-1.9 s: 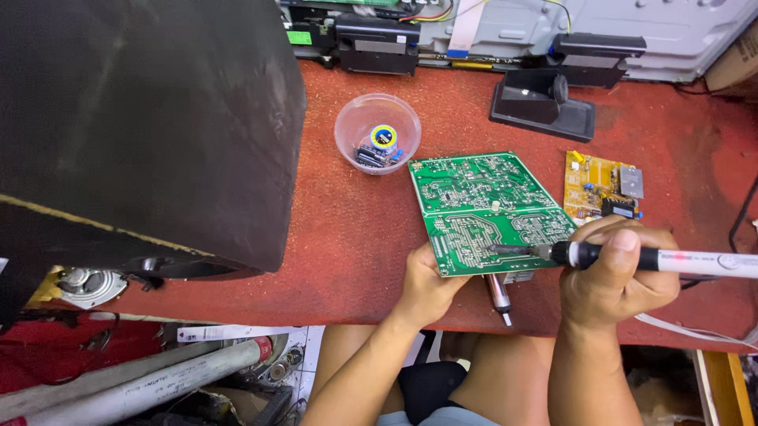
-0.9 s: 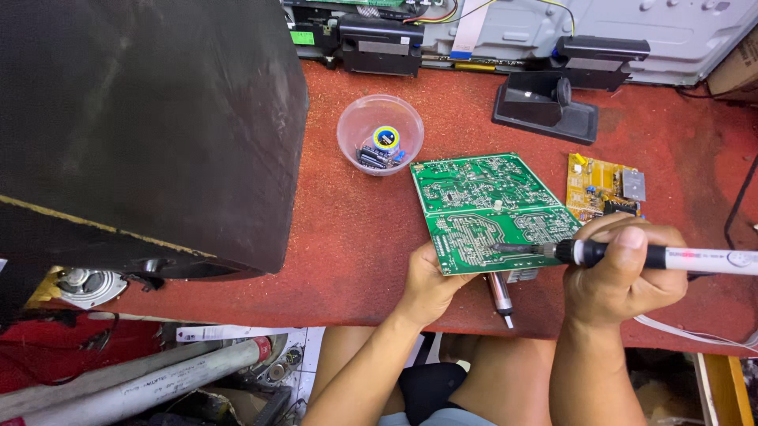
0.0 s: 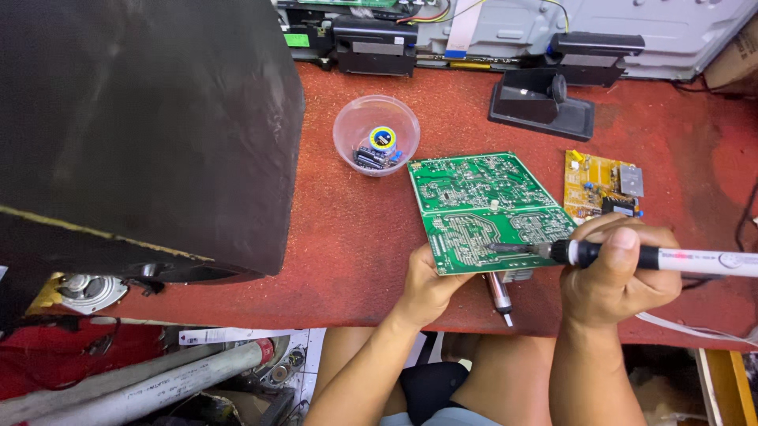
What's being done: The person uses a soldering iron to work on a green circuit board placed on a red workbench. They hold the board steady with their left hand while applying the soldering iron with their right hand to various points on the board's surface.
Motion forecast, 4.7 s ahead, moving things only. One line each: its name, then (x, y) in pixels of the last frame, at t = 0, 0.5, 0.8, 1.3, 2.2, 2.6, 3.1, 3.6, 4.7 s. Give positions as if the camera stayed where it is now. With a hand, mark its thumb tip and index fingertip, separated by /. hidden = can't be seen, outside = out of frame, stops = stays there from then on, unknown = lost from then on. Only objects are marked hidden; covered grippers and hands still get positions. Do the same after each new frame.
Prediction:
white and black soldering iron: (659, 259) (670, 255) (664, 251) (666, 252) (660, 253) (663, 255) (667, 273) stops
right hand: (626, 236)/(612, 245) (637, 234)/(617, 244) (631, 228)/(611, 242) (632, 229)/(611, 242) (628, 230)/(607, 242) (628, 232)/(609, 245) (633, 251)/(615, 257) stops

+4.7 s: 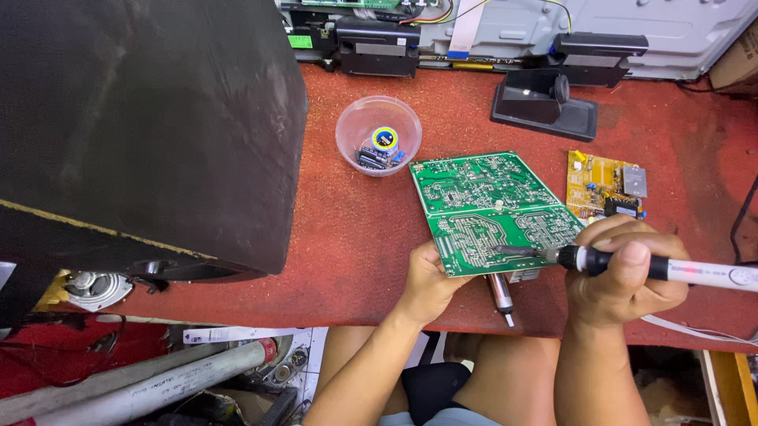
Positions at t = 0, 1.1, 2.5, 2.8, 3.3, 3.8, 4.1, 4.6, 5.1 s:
green circuit board: (495, 212) (495, 214) (500, 170) (504, 167) (498, 166) (490, 210) (480, 212) (489, 201) (492, 201)
white and black soldering iron: (668, 270) (670, 268) (694, 129) (689, 124) (679, 125) (649, 263) (625, 297) (613, 289) (612, 284)
left hand: (485, 267)/(480, 246) (486, 268)/(484, 251) (502, 187)/(494, 184) (489, 188)/(491, 179) (481, 181)/(476, 174) (469, 253)/(454, 256) (449, 267)/(446, 261) (447, 266)/(453, 257) (436, 257)/(452, 260)
right hand: (636, 247)/(621, 253) (640, 246)/(619, 253) (667, 100)/(639, 125) (662, 95)/(626, 122) (645, 98)/(613, 122) (609, 229)/(586, 239) (589, 268)/(571, 275) (581, 260)/(560, 267) (592, 259)/(569, 267)

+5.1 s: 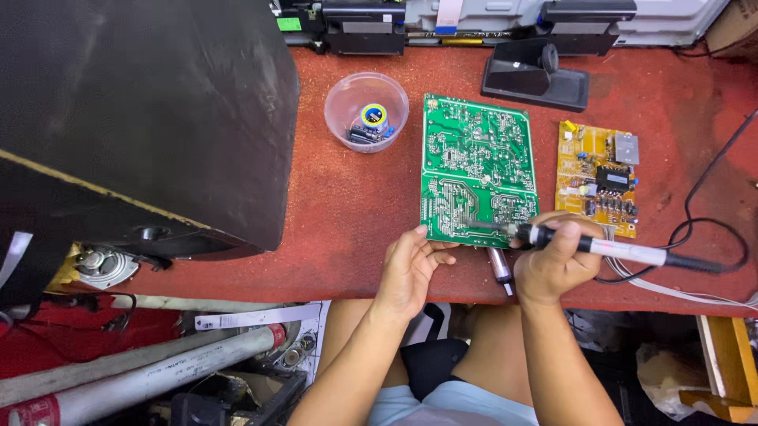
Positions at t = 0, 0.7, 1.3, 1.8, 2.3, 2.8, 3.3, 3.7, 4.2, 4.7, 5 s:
right hand: (574, 222)/(553, 232) (577, 226)/(559, 235) (573, 235)/(553, 241) (572, 236)/(561, 238) (571, 237)/(561, 239) (576, 233)/(563, 235) (570, 232)/(560, 234) (567, 226)/(561, 234) (566, 226)/(566, 224) (560, 239)/(564, 235) (555, 243)/(562, 237)

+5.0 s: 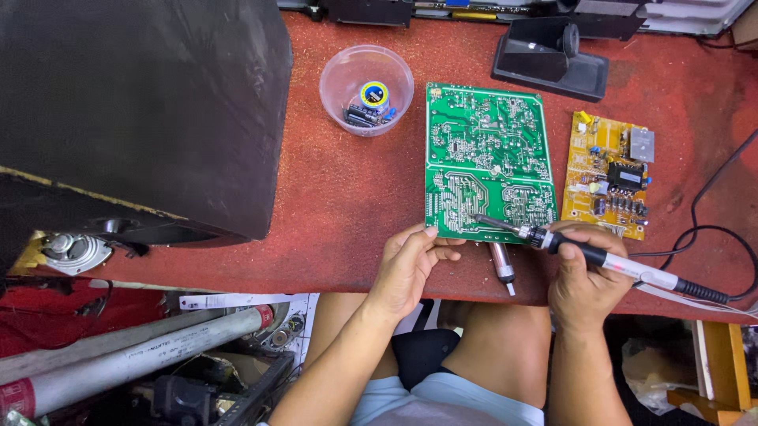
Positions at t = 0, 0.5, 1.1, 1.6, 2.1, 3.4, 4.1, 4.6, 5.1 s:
white and black soldering iron: (606, 260) (602, 268) (600, 269) (610, 246) (615, 231) (623, 237) stops
left hand: (435, 230)/(452, 228) (434, 230)/(452, 226) (434, 229)/(450, 227) (453, 223)/(451, 214) (459, 214)/(448, 206) stops
right hand: (568, 246)/(574, 238) (560, 255)/(568, 243) (558, 253)/(564, 244) (569, 227)/(570, 223) (578, 207)/(571, 213) (586, 205)/(577, 218) (580, 206)/(575, 216) (587, 209)/(579, 221) (581, 203)/(573, 215)

